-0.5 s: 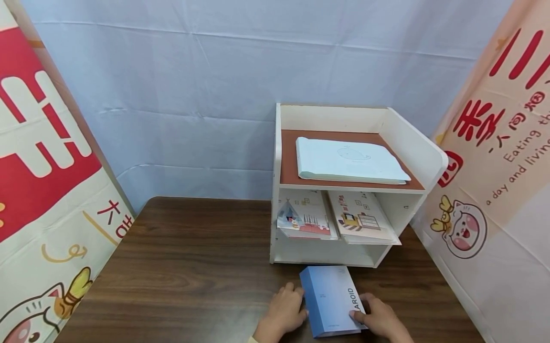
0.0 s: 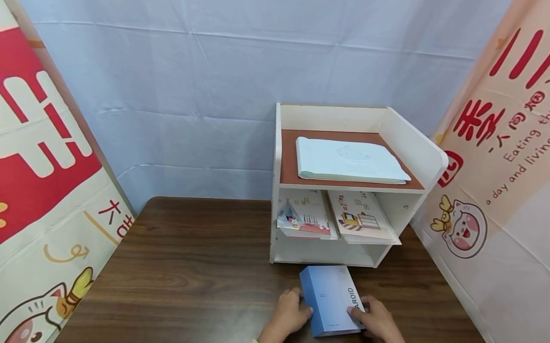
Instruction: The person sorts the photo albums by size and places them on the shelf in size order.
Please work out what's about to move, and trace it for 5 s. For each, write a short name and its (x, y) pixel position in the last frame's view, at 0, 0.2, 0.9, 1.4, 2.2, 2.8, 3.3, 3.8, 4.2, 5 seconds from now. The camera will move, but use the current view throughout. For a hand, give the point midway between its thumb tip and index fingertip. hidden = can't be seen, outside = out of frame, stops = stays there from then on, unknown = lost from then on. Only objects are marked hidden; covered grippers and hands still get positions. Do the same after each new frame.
blue and white Polaroid photo album: (332, 300) (332, 300) (330, 295) (328, 292) (326, 291) (322, 287) (314, 280) (308, 273) (305, 267) (302, 260)
left hand: (314, 301) (317, 300) (318, 299) (315, 298) (314, 300) (307, 301) (297, 295) (293, 289) (291, 284) (288, 274)
right hand: (360, 305) (359, 305) (356, 303) (357, 305) (355, 306) (352, 303) (344, 297) (335, 291) (333, 285) (329, 279)

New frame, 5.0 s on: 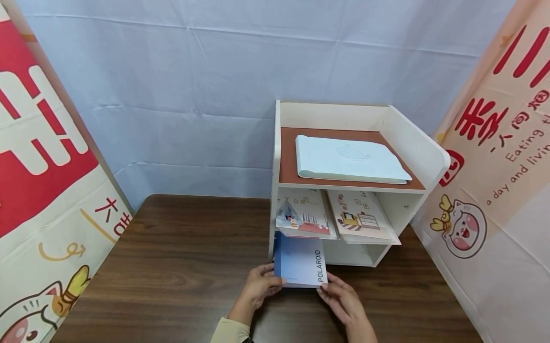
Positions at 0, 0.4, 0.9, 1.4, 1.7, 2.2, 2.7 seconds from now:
left hand: (286, 274) (284, 270) (283, 267) (282, 262) stops
right hand: (328, 278) (326, 274) (326, 269) stops

